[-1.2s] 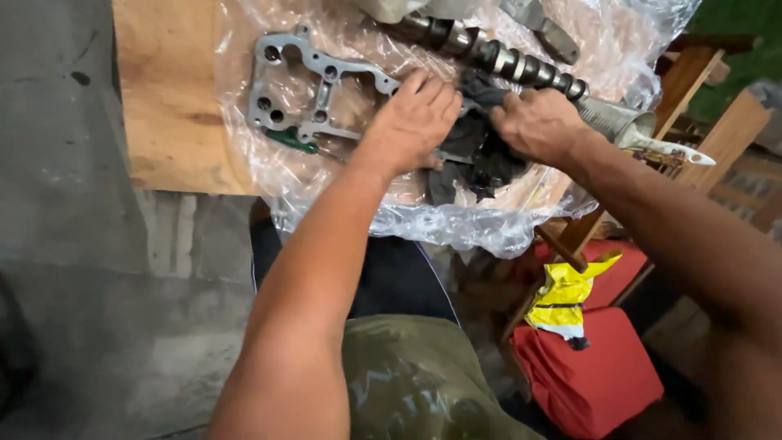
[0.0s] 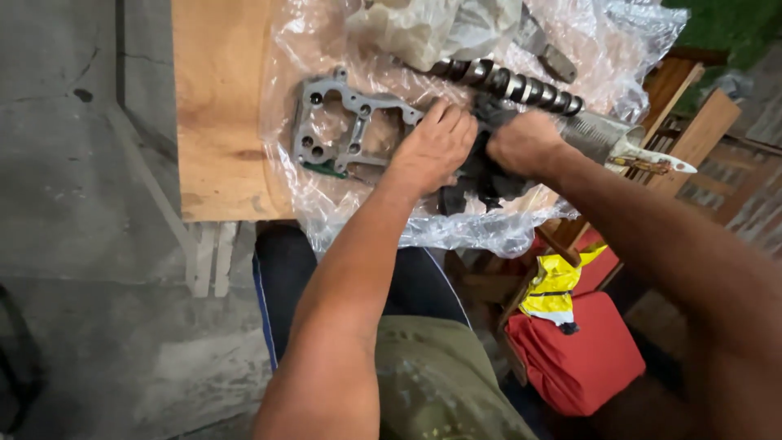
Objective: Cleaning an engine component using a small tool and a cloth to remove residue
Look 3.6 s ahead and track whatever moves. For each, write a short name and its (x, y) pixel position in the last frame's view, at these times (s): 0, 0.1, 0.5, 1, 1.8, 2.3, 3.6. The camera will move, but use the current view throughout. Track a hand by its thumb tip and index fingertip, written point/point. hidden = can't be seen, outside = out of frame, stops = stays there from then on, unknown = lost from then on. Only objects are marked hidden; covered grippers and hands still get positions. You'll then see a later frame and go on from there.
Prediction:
gray cleaning rag: (503, 175) (503, 174) (523, 203) (530, 195) (577, 211) (561, 246) (571, 239)
left hand: (448, 182)/(474, 118) (448, 183)/(475, 122) (442, 184)/(468, 126) (453, 195)/(463, 123) (541, 237)/(562, 217) (550, 271)/(532, 244) (572, 241)/(588, 233)
right hand: (503, 152)/(515, 161) (503, 142)/(524, 139) (547, 203)/(552, 196) (552, 197)/(560, 187) (607, 246)/(623, 247) (602, 261)/(624, 247) (575, 255)/(581, 228)

